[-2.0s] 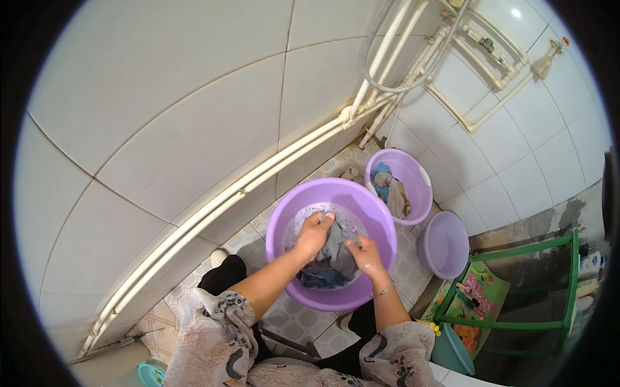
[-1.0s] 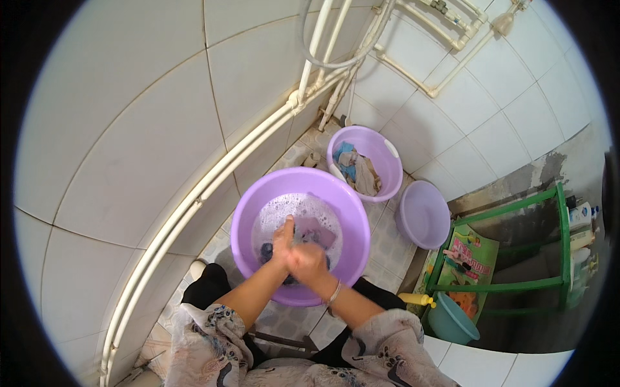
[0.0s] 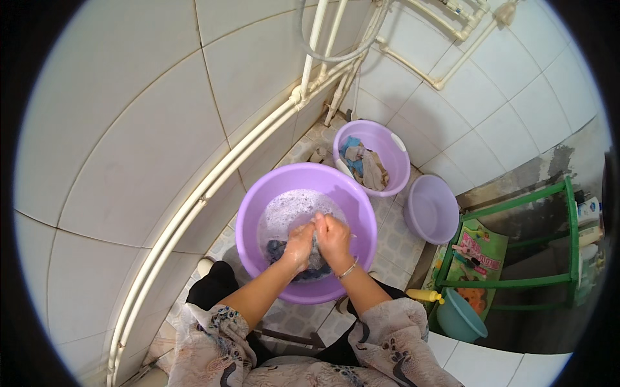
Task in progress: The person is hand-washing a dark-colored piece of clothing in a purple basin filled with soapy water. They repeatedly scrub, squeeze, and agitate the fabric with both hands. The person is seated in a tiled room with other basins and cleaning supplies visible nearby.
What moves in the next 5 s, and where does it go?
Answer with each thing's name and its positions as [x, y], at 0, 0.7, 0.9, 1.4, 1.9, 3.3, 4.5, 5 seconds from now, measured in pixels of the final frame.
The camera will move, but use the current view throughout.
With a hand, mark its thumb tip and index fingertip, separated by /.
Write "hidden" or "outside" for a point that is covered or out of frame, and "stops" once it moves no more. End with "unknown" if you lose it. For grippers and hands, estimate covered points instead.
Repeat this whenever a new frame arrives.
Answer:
wet gray garment: [316, 253] [301, 228] [308, 227] [305, 228] [307, 240] [309, 245] [297, 234] [300, 250]
left hand: [308, 217]/[314, 227] [293, 199]/[304, 198] [290, 203]/[297, 206] [300, 210]/[309, 223] [298, 235]/[299, 229] [301, 212]/[309, 221] [285, 210]/[289, 205] [294, 221]/[300, 223]
right hand: [311, 222]/[319, 235] [321, 225]/[324, 226] [321, 219]/[324, 211] [296, 237]/[307, 242] [320, 255]/[324, 245] [316, 223]/[320, 226] [313, 242]/[310, 221] [296, 233]/[302, 236]

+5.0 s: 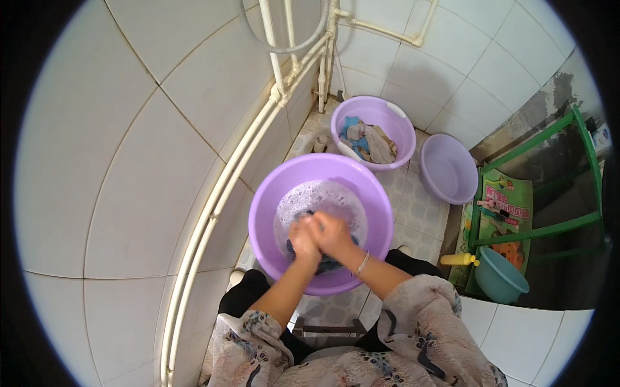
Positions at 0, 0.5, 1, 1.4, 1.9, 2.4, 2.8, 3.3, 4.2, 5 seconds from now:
wet gray garment: [318, 242] [329, 227] [321, 238] [306, 212] [324, 245] [324, 245] [327, 239] [320, 239] [304, 222] [311, 233]
left hand: [306, 215]/[313, 215] [316, 204]/[327, 205] [307, 206]/[317, 210] [305, 209]/[309, 208] [309, 206]/[321, 210] [308, 212]/[318, 216] [316, 211]/[325, 215] [331, 242]/[330, 224] [299, 206]/[308, 213] [295, 206]/[294, 207]
right hand: [309, 226]/[317, 228] [333, 199]/[336, 203] [316, 218]/[322, 221] [315, 222]/[318, 223] [317, 219]/[325, 221] [312, 228]/[319, 231] [327, 207]/[334, 211] [311, 222]/[320, 215] [305, 242]/[304, 238] [331, 227]/[332, 215]

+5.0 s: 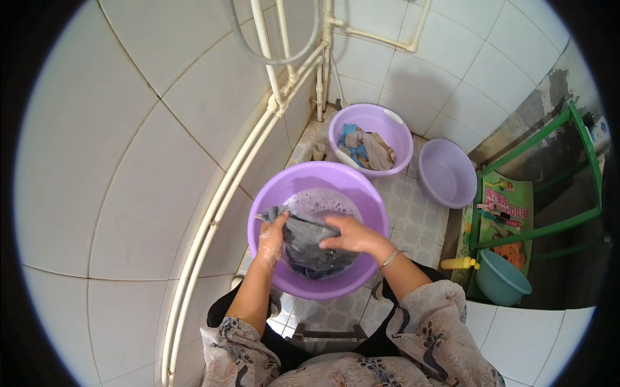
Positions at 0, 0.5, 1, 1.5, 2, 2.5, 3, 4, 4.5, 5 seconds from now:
wet gray garment: [306, 239] [318, 233] [297, 222] [317, 228] [304, 227] [326, 249] [305, 227] [298, 225] [321, 257] [306, 236]
left hand: [290, 213]/[290, 214] [305, 212]/[313, 217] [302, 210]/[308, 222] [297, 214]/[308, 212] [301, 216]/[309, 219] [322, 223]/[323, 230] [284, 207]/[290, 210] [297, 218]/[298, 221] [301, 213]/[312, 220] [286, 209]/[294, 215]
right hand: [325, 234]/[327, 221] [317, 213]/[324, 218] [301, 239]/[312, 242] [338, 198]/[341, 204] [303, 240]/[310, 240] [316, 217]/[324, 219] [319, 226]/[313, 211] [301, 241]/[305, 235] [310, 223]/[318, 227] [307, 237]/[307, 224]

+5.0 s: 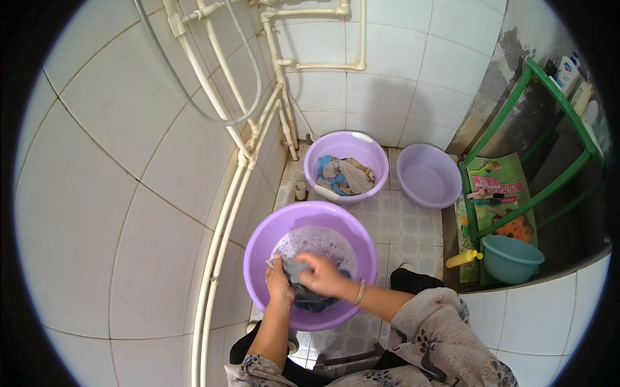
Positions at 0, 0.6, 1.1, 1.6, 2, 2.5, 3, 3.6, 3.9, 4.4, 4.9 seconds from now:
wet gray garment: [298, 275] [318, 285] [318, 293] [300, 266] [304, 270] [310, 278] [287, 267] [312, 281] [296, 264] [296, 256] [312, 274]
left hand: [274, 254]/[284, 257] [300, 259]/[311, 261] [293, 258]/[308, 258] [280, 252]/[290, 248] [286, 257]/[295, 255] [299, 263]/[302, 263] [279, 266]/[277, 253] [291, 256]/[302, 256] [295, 260]/[303, 259] [293, 256]/[300, 257] [306, 263]/[309, 258]
right hand: [298, 276]/[295, 264] [303, 258]/[311, 256] [297, 268]/[306, 268] [307, 241]/[304, 240] [296, 259]/[303, 257] [300, 249]/[305, 253] [297, 270]/[289, 261] [295, 256]/[301, 260] [292, 270]/[297, 271] [292, 268]/[298, 268] [304, 239]/[311, 243]

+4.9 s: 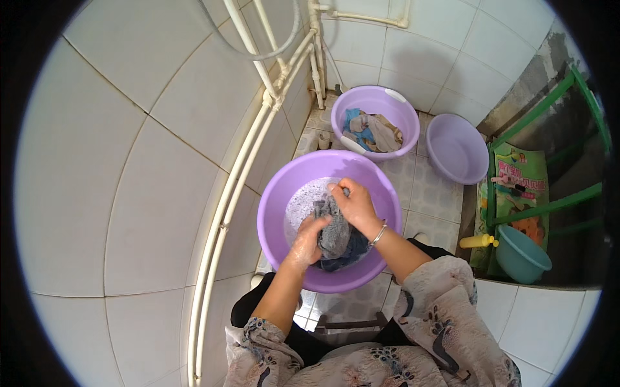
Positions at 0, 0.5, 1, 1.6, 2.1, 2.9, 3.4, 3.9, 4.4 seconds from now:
wet gray garment: [332, 230] [316, 215] [327, 226] [310, 220] [308, 217] [319, 224] [333, 228] [331, 239] [320, 235]
left hand: [327, 217]/[331, 212] [285, 199]/[296, 195] [312, 204]/[324, 208] [293, 202]/[302, 203] [307, 208]/[314, 215] [296, 214]/[301, 207] [320, 235]/[314, 212] [316, 238]/[313, 234] [294, 216]/[300, 215]
right hand: [328, 191]/[335, 195] [339, 212]/[329, 195] [321, 212]/[328, 215] [330, 235]/[332, 225] [311, 232]/[313, 230] [336, 216]/[330, 208] [348, 219]/[335, 203] [352, 246]/[347, 216] [327, 234]/[323, 223]

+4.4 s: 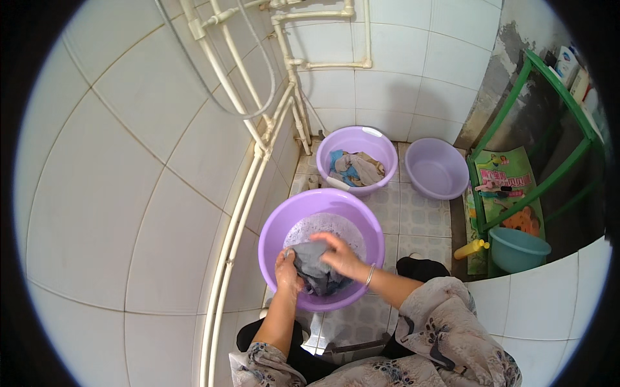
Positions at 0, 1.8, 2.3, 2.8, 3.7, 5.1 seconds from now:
wet gray garment: [312, 261] [311, 257] [306, 253] [321, 262] [322, 271] [320, 255]
left hand: [289, 248]/[294, 247] [291, 235]/[305, 234] [294, 243]/[307, 245] [301, 239]/[313, 240] [302, 240]/[315, 240] [304, 235]/[315, 233]
right hand: [316, 257]/[312, 250] [311, 249]/[316, 242] [304, 254]/[309, 251] [308, 241]/[318, 242] [307, 246]/[314, 247] [311, 242]/[318, 243]

